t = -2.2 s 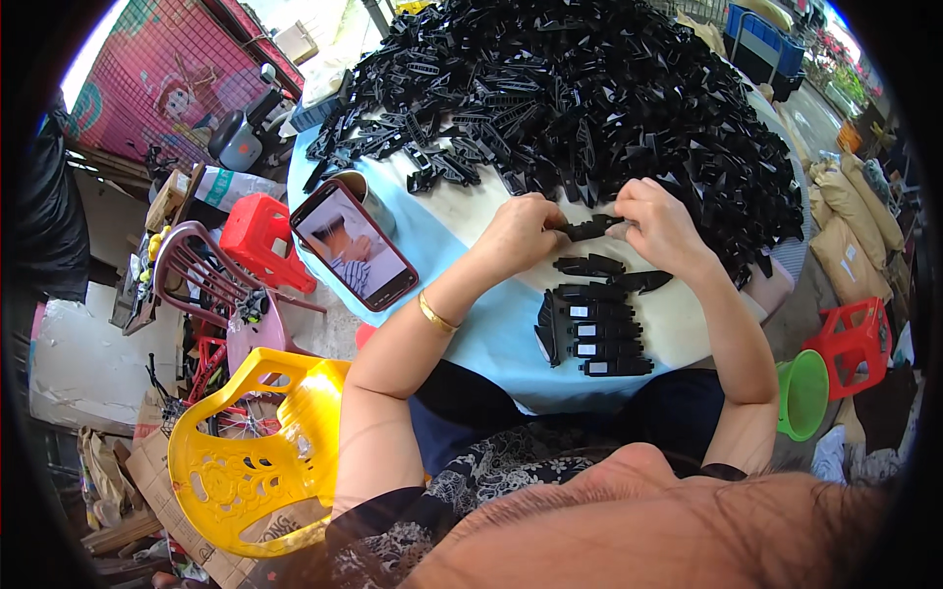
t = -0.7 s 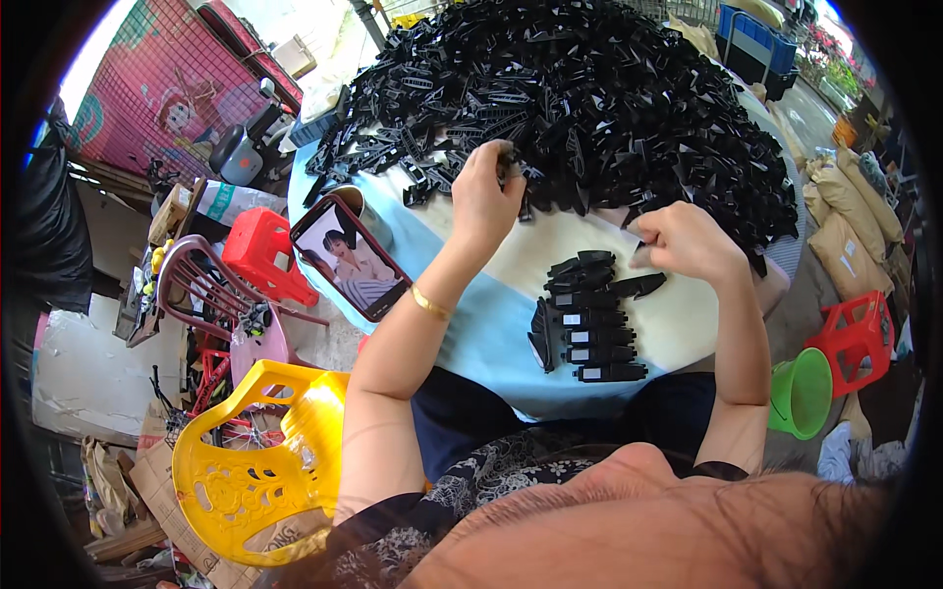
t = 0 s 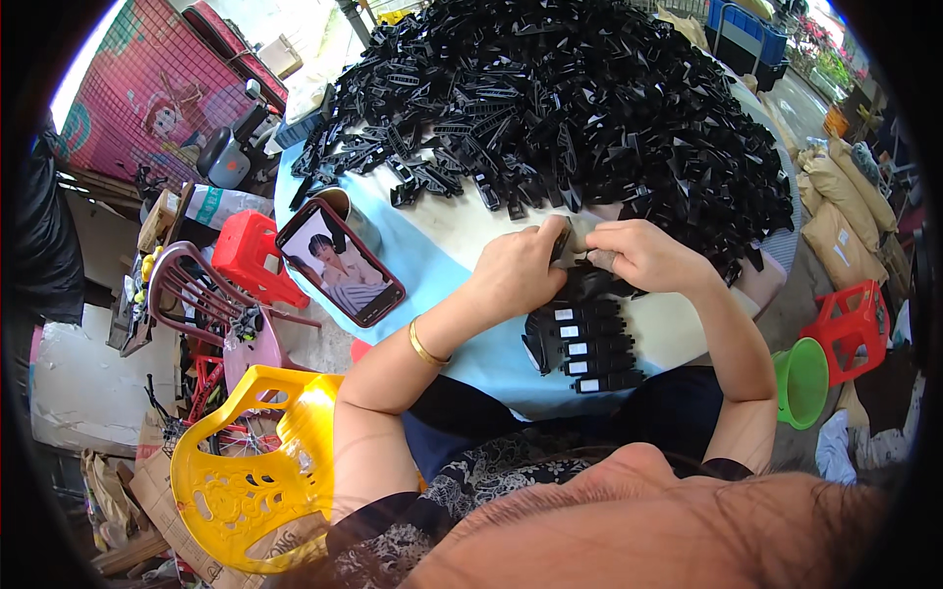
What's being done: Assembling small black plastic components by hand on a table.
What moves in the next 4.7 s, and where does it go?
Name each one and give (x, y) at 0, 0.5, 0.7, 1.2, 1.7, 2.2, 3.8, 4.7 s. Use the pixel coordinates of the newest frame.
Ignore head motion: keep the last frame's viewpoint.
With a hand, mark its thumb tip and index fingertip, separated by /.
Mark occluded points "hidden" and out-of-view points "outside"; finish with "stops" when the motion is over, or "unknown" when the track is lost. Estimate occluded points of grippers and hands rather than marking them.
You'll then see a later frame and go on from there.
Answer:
long black plastic piece: (561, 246) (570, 255) (567, 257) (572, 262) (590, 278) (581, 293) stops
small black plastic clip: (585, 256) (607, 237) (591, 249) (593, 255) hidden hidden hidden hidden
long black plastic piece: hidden hidden hidden hidden hidden hidden (573, 249) (581, 274)
left hand: (552, 267)/(554, 235) (545, 258)/(556, 240) (547, 259)/(551, 242) (552, 269)/(547, 255) (567, 275)/(565, 255) (563, 173)/(570, 148) (546, 257)/(549, 243) (555, 180)/(549, 164)
right hand: (598, 260)/(585, 251) (609, 248)/(608, 227) (606, 256)/(602, 240) (616, 260)/(612, 251) (604, 234)/(600, 223) (612, 213)/(607, 204) (616, 245)/(612, 234) (607, 223)/(600, 204)

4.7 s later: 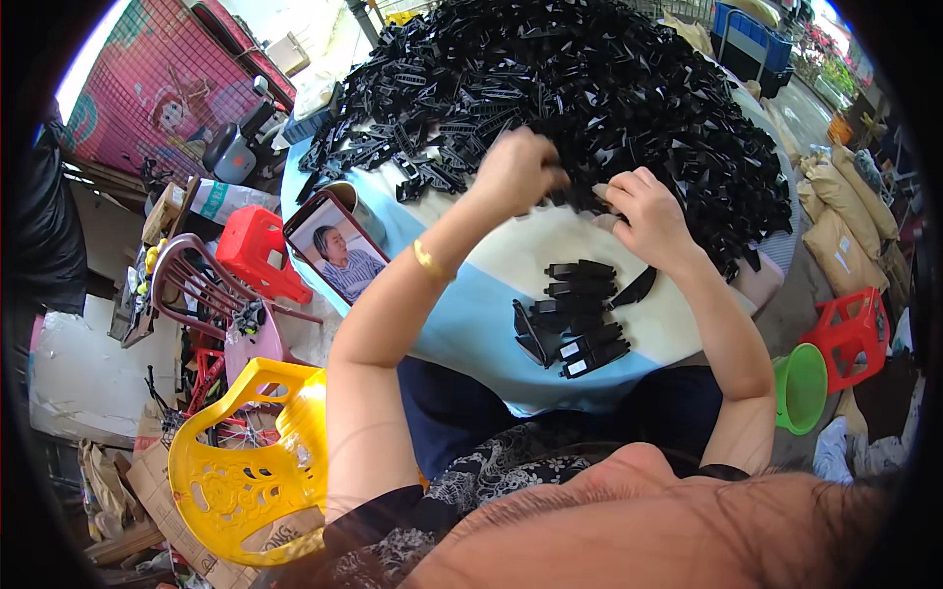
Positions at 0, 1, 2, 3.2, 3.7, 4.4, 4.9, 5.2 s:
long black plastic piece: hidden (552, 228) (575, 287) stops
long black plastic piece: hidden hidden hidden (558, 233) (566, 239) (574, 270) stops
small black plastic clip: hidden hidden hidden (610, 252) (594, 234) hidden hidden hidden
small black plastic clip: hidden hidden hidden hidden hidden hidden (586, 206) (610, 193)
left hand: (555, 180)/(549, 164) (534, 238)/(533, 222) (527, 157)/(512, 150) (555, 239)/(554, 224) (546, 256)/(543, 240) (483, 201)/(488, 188) (551, 253)/(558, 233) (539, 254)/(540, 238)
right hand: (605, 222)/(598, 203) (604, 239)/(590, 219) (639, 238)/(627, 223) (625, 261)/(609, 243) (620, 240)/(607, 229) (581, 207)/(581, 192) (601, 210)/(593, 195) (604, 205)/(593, 191)

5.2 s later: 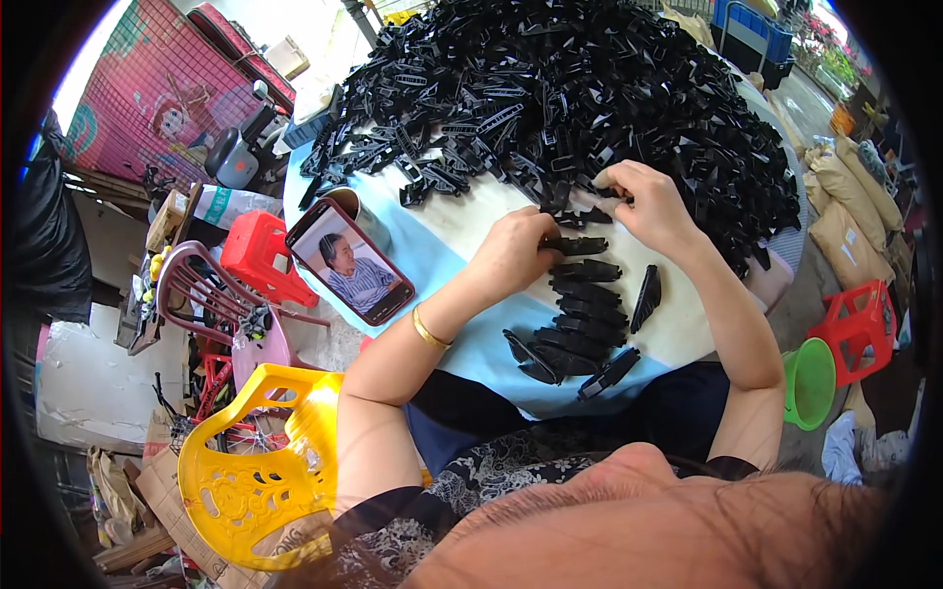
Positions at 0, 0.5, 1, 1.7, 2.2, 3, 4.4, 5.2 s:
long black plastic piece: (575, 246) (571, 236) (577, 244) (581, 267) (581, 267) hidden hidden hidden
small black plastic clip: (620, 193) (597, 231) hidden hidden hidden hidden hidden hidden
long black plastic piece: hidden hidden hidden (560, 213) (553, 227) (577, 242) (583, 285) (583, 285)
small black plastic clip: hidden hidden hidden (586, 223) (594, 243) (591, 239) hidden hidden
long black plastic piece: hidden hidden hidden hidden hidden hidden (551, 133) (562, 229)
left hand: (549, 256)/(550, 239) (549, 250)/(552, 232) (558, 256)/(562, 240) (528, 209)/(533, 195) (531, 231)/(565, 202) (559, 253)/(557, 238) (556, 155)/(548, 126) (551, 241)/(548, 223)
right hand: (614, 205)/(603, 191) (604, 241)/(591, 230) (604, 247)/(593, 238) (597, 235)/(591, 219) (615, 248)/(607, 234) (608, 243)/(595, 237) (621, 232)/(604, 221) (603, 235)/(596, 221)

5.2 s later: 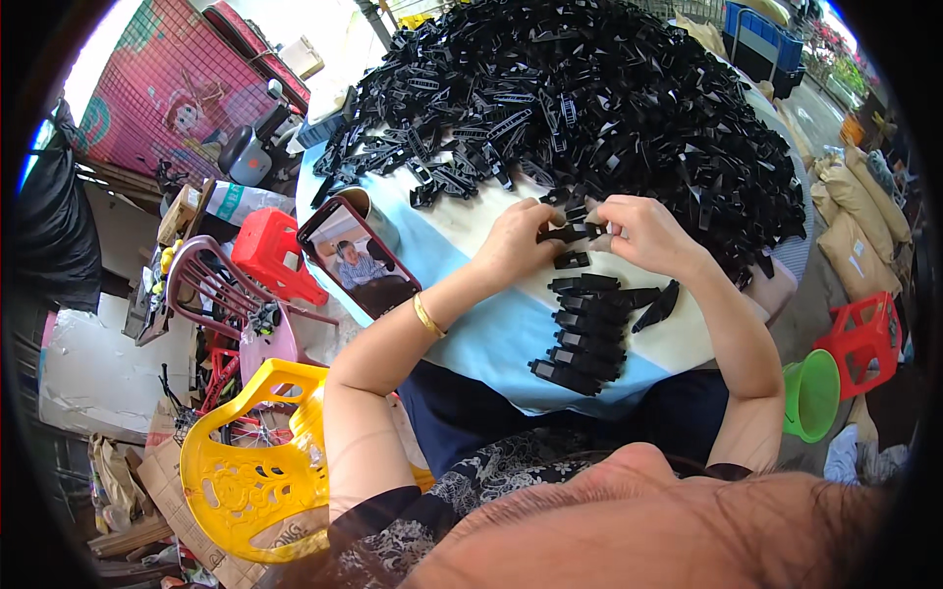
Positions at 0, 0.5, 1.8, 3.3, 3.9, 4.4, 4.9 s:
long black plastic piece: (567, 233) (553, 231) (593, 279) stops
long black plastic piece: hidden hidden hidden (576, 243) (588, 260) stops
left hand: (556, 245)/(554, 227) (542, 222)/(552, 208) (566, 185)/(548, 170) (557, 254)/(554, 236) (539, 195)/(550, 181) (538, 189)/(528, 178) (567, 219)/(562, 188)
right hand: (608, 240)/(601, 226) (595, 268)/(589, 252) (608, 231)/(606, 211) (621, 246)/(613, 236) (592, 219)/(584, 200) (615, 224)/(605, 210) (626, 238)/(622, 230)

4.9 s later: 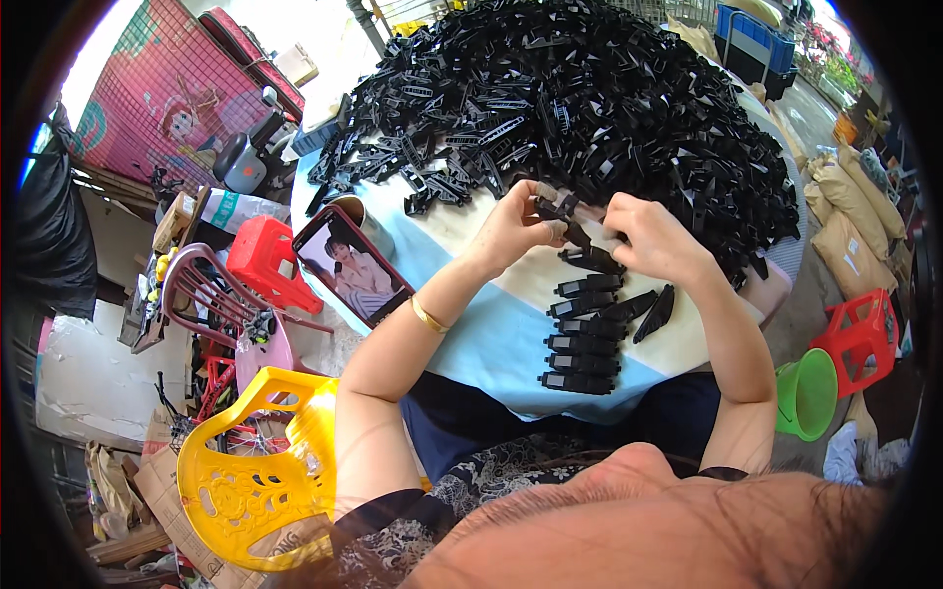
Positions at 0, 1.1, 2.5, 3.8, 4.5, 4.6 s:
long black plastic piece: (561, 222) (580, 250) (580, 278) (580, 278) hidden hidden
long black plastic piece: hidden hidden (555, 220) (570, 241) (586, 275) (586, 275)
left hand: (560, 225)/(555, 194) (558, 256)/(557, 239) (554, 207)/(554, 176) (556, 258)/(554, 242) (521, 166)/(514, 146) (533, 178)/(525, 158)
right hand: (619, 243)/(615, 235) (612, 245)/(597, 235) (612, 241)/(605, 223) (595, 246)/(586, 239) (607, 210)/(601, 199) (609, 211)/(603, 201)

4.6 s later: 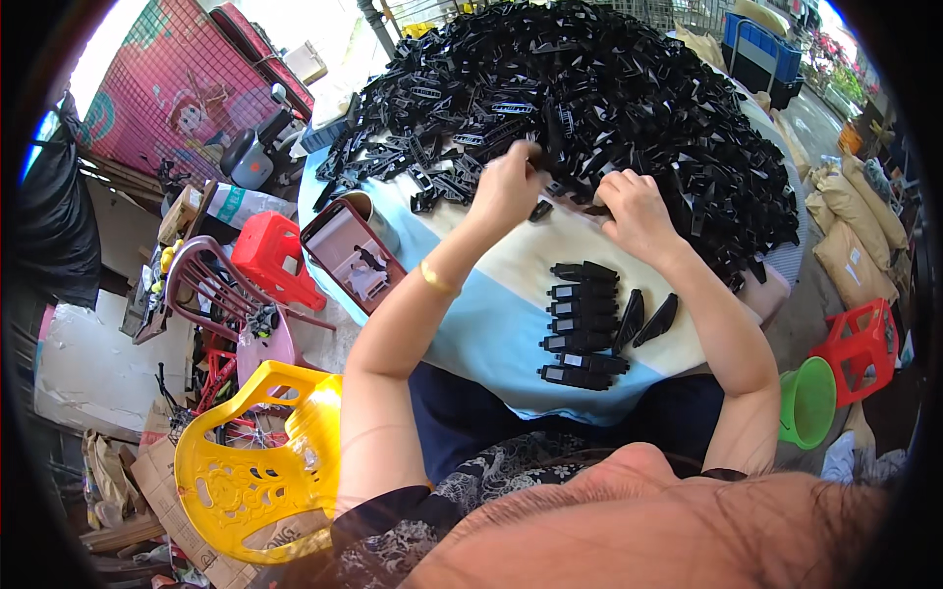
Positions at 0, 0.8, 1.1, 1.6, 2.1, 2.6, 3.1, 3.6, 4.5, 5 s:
long black plastic piece: hidden (561, 245) (573, 239) (575, 244) (578, 272) (578, 272) (578, 272) (578, 272) hidden hidden
small black plastic clip: hidden (608, 248) (591, 228) (588, 240) hidden hidden hidden hidden hidden hidden
long black plastic piece: hidden hidden hidden hidden (517, 188) (533, 193) (573, 247) (573, 246) (584, 278) (584, 278)
small black plastic clip: hidden hidden hidden hidden hidden hidden (591, 220) (592, 240) hidden hidden
left hand: (534, 180)/(526, 160) (537, 245)/(576, 228) (558, 250)/(566, 234) (564, 259)/(557, 241) (514, 203)/(496, 183) (524, 204)/(525, 175) (550, 252)/(557, 239) (551, 256)/(546, 240) (550, 218)/(530, 177) (516, 233)/(543, 215)
right hand: (607, 213)/(602, 203) (627, 244)/(606, 238) (607, 240)/(601, 229) (605, 244)/(586, 238) (592, 211)/(582, 200) (600, 233)/(588, 229) (607, 229)/(591, 213) (597, 251)/(589, 240) (572, 207)/(559, 192) (590, 203)/(582, 195)

